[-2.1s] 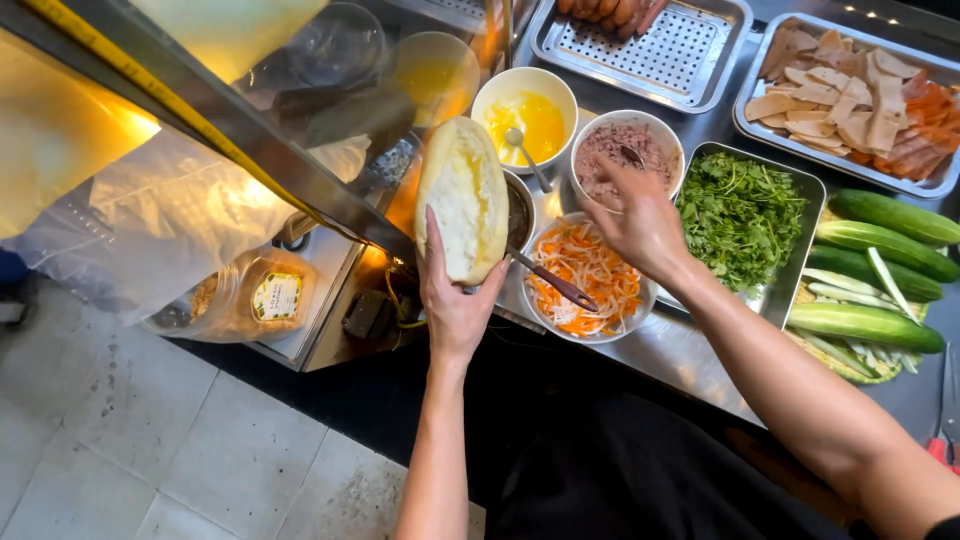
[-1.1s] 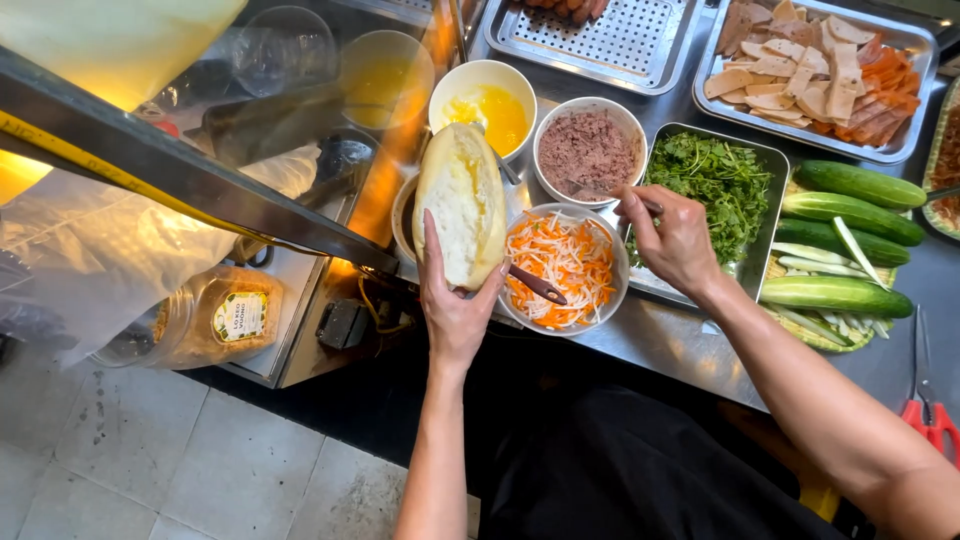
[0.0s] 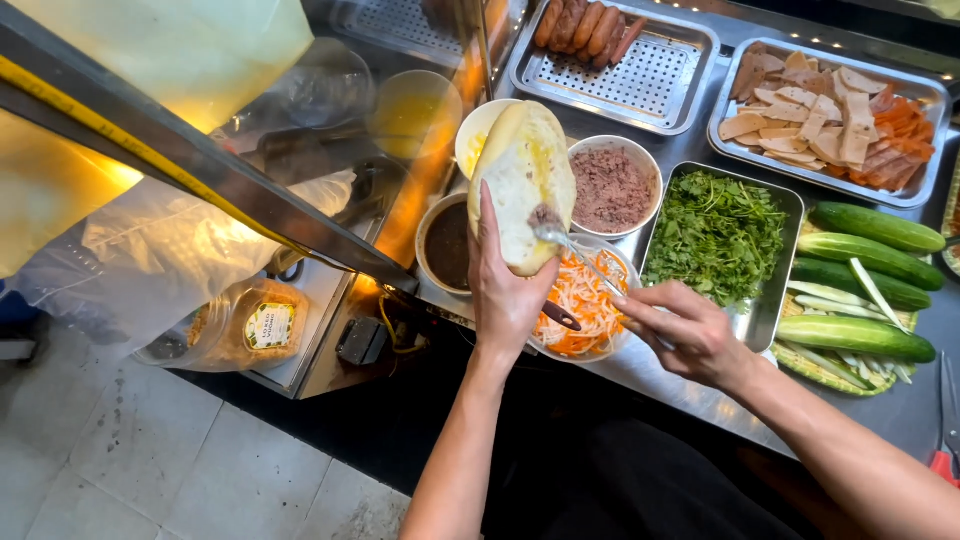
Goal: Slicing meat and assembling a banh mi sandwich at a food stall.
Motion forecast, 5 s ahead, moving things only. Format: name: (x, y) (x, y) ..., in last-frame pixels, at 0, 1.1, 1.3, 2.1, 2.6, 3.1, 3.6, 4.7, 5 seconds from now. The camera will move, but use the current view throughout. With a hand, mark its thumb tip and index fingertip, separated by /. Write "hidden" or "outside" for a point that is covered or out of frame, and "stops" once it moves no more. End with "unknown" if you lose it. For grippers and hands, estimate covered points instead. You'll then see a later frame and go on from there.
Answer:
split baguette: (523, 186) (530, 225) (518, 216) (527, 200) (583, 220) (934, 417) outside outside (953, 470)
metal pâté fork: (582, 258) (644, 146) (625, 176) (654, 207) hidden hidden hidden (586, 210) (586, 210)
left hand: (559, 255)/(483, 183) (554, 306)/(490, 223) (549, 294)/(471, 216) (549, 280)/(486, 212) (590, 307)/(531, 212) (833, 444)/(863, 361) outside (926, 460)/(940, 454) (913, 455)/(920, 453)
right hand: (632, 316)/(619, 296) (685, 142)/(666, 143) (668, 200)/(653, 189) (703, 209)/(681, 205) (655, 220)/(666, 207) outside outside outside outside

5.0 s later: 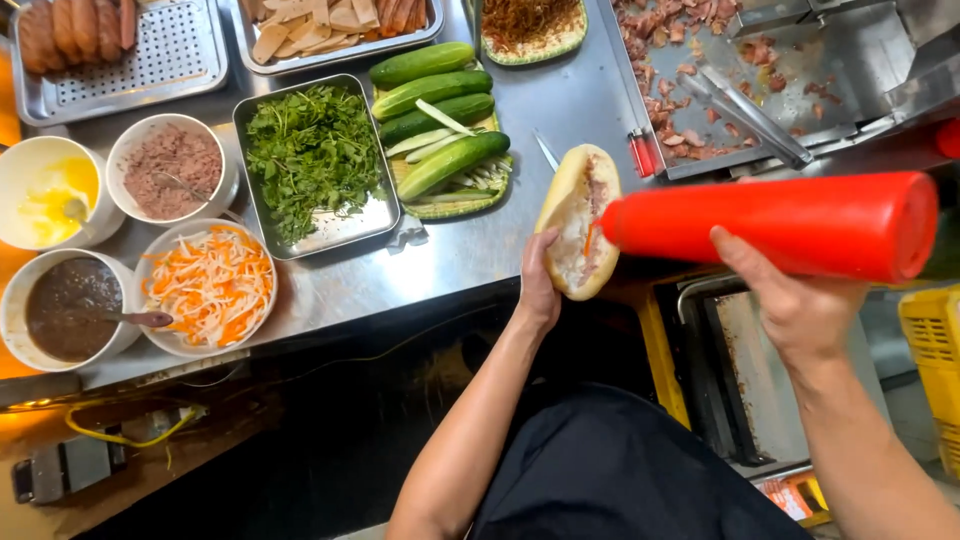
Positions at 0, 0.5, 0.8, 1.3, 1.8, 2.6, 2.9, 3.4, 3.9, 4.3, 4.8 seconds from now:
split baguette: (579, 222) (595, 228) (648, 230) (697, 189) (573, 238) (304, 330) (311, 252) (303, 270) (310, 256) (320, 232) (359, 238)
red squeeze bottle: (773, 225) (804, 168) (864, 197) outside (923, 164) hidden hidden hidden hidden hidden hidden
metal tongs: (747, 116) (747, 116) (747, 116) (747, 116) (750, 113) (389, 215) (341, 230) (359, 190) (356, 208) (334, 244) (377, 228)
bunch of cilantro sprigs: hidden hidden hidden hidden hidden hidden (258, 229) (317, 280) (324, 266) (338, 247) (373, 251)
bunch of cilantro sprigs: hidden hidden hidden hidden hidden hidden hidden hidden (274, 198) (246, 226) (346, 220)
left hand: (548, 231)/(561, 225) (555, 232)/(579, 222) (606, 232)/(627, 216) (662, 190)/(671, 175) (547, 268)/(546, 231) (268, 367)/(284, 319) (283, 279)/(298, 246) (273, 306)/(286, 271) (278, 286)/(295, 254) (290, 269)/(307, 230) (325, 265)/(347, 231)
right hand: (712, 248)/(747, 213) (759, 199)/(813, 167) (916, 190)/(880, 174) outside/(856, 172) (754, 150)/(778, 131) (405, 231)/(398, 204) (374, 248)/(374, 211) (385, 214)/(383, 181) (388, 224)/(387, 190) (376, 260)/(368, 215) (421, 257)/(420, 207)

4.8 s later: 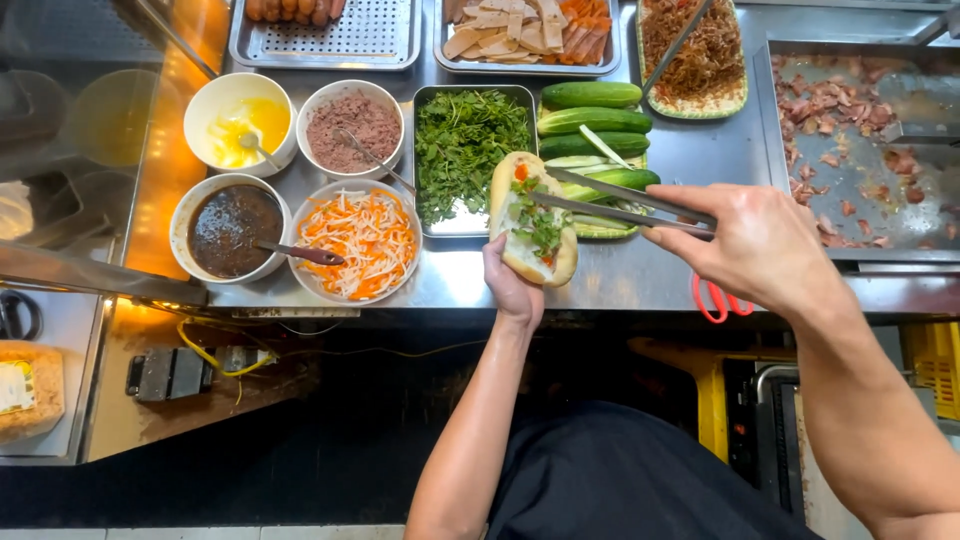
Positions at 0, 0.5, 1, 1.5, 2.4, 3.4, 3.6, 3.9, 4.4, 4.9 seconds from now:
split baguette: (533, 219) (528, 223) (521, 198) (484, 190) (499, 117) (503, 119) (498, 118) (497, 114) (491, 125) (480, 124)
metal tongs: (622, 204) (657, 162) (595, 237) (610, 74) (568, 77) (632, 45) (650, 36) (644, 20) (610, 10) outside
bunch of cilantro sprigs: (542, 234) (533, 238) (530, 223) (493, 210) (512, 135) (514, 137) (510, 137) (508, 130) (504, 143) (493, 140)
cucumber strip: (603, 145) (603, 145) (520, 196) (472, 192) (495, 139) (500, 144) (496, 141) (495, 136) (491, 151) (481, 153)
pale pork roll slice: hidden hidden hidden hidden (497, 69) (507, 82) (503, 82) (502, 77) (498, 90) (487, 87)
left hand: (498, 235)/(519, 211) (499, 234)/(517, 209) (499, 225)/(511, 196) (461, 207)/(472, 182) (469, 121)/(488, 107) (473, 119)/(496, 104) (467, 120)/(487, 107) (465, 115)/(486, 103) (457, 126)/(478, 114) (446, 126)/(467, 113)
right hand: (650, 241)/(653, 198) (670, 193)/(680, 160) (622, 268)/(626, 237) (620, 110)/(631, 81) (592, 112)/(598, 88) (640, 87)/(653, 63) (658, 85)/(671, 63) (655, 66)/(667, 42) (619, 51)/(633, 25) (608, 11)/(621, 1)

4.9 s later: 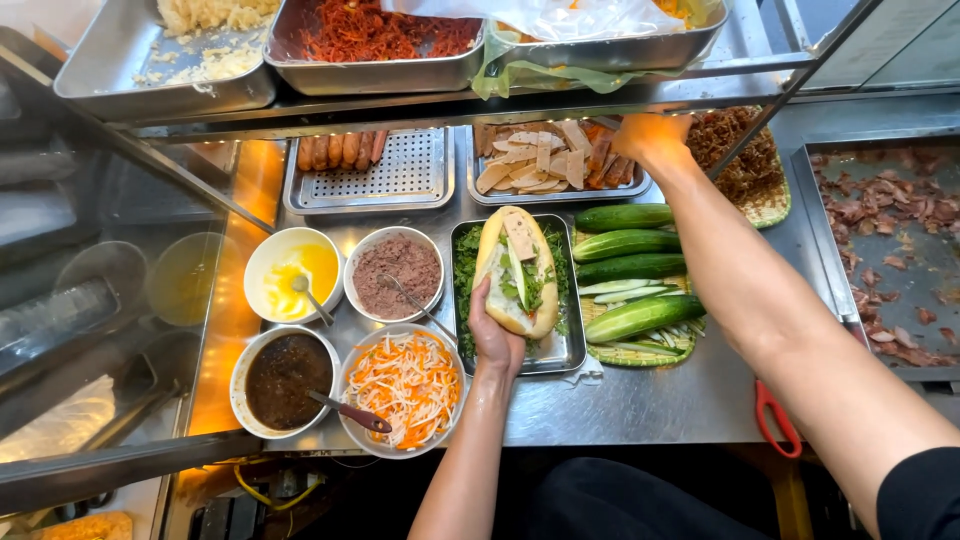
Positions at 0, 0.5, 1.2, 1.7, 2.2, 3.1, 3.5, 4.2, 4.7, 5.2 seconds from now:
split baguette: (516, 272) (525, 253) (507, 261) (511, 250) (492, 272) (432, 256) (361, 311) (515, 279) (742, 354) (839, 350)
metal tongs: (643, 148) (651, 140) (630, 133) (611, 230) (564, 140) (506, 194) (402, 148) (585, 326) outside outside
bunch of cilantro sprigs: (530, 287) (538, 268) (520, 276) (525, 270) (508, 287) (454, 259) (386, 318) (600, 353) (760, 379) (856, 378)
cucumber strip: (518, 274) (526, 253) (508, 264) hidden hidden hidden hidden hidden hidden hidden
pale pork roll slice: (521, 237) (530, 218) (509, 226) (517, 212) (495, 238) (414, 225) (343, 273) (518, 237) (751, 315) (860, 313)
orange-edged pork slice: hidden hidden hidden (518, 236) (489, 264) (416, 241) (344, 299) (516, 252) (742, 335) (846, 335)
brown meat slice: hidden hidden hidden hidden hidden (440, 273) (366, 335) (528, 322) (738, 376) (834, 374)
pink sausage strip: (379, 145) (379, 145) (379, 145) (379, 145) (379, 145) (379, 145) (379, 145) (503, 289) (685, 347) (774, 342)
left hand: (483, 279)/(503, 258) (490, 256)/(511, 236) (472, 268)/(494, 245) (474, 253)/(496, 233) (454, 279)/(474, 252) (395, 281)/(409, 246) (318, 343)/(339, 300) (464, 295)/(492, 249) (691, 352)/(710, 311) (793, 345)/(809, 315)
right hand: (633, 134)/(645, 123) (655, 160)/(665, 139) (631, 151)/(633, 132) (646, 244)/(633, 220) (579, 168)/(583, 140) (522, 227)/(521, 194) (414, 167)/(419, 148) (610, 374)/(611, 324) outside outside

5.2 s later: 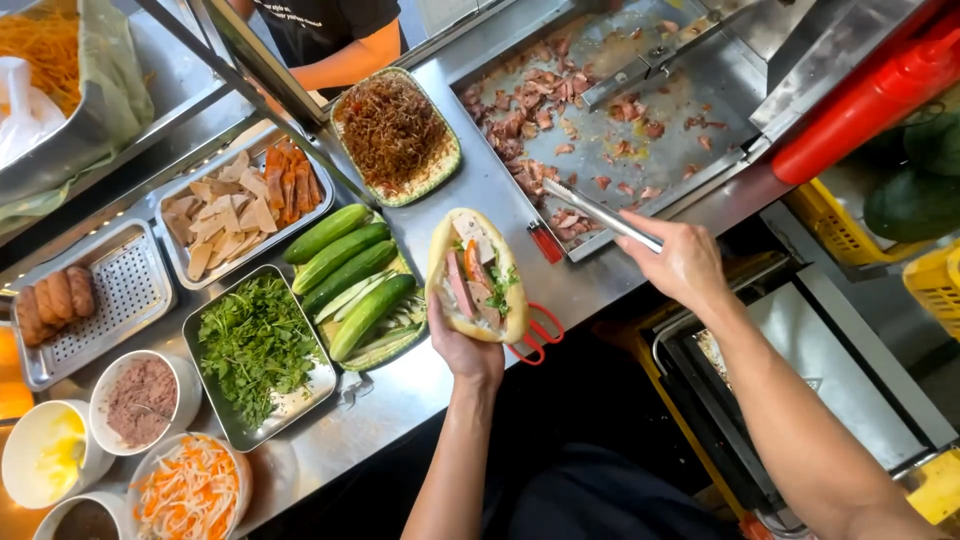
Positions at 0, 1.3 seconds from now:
split baguette: (475, 276) (529, 211)
metal tongs: (603, 216) (605, 258)
pale pork roll slice: (474, 237) (542, 171)
pink sausage strip: (459, 285) (518, 220)
clump of grilled meat pieces: (537, 180) (544, 211)
left hand: (428, 297)/(445, 259) (483, 222)/(512, 200)
right hand: (619, 245)/(621, 214) (622, 302)/(632, 261)

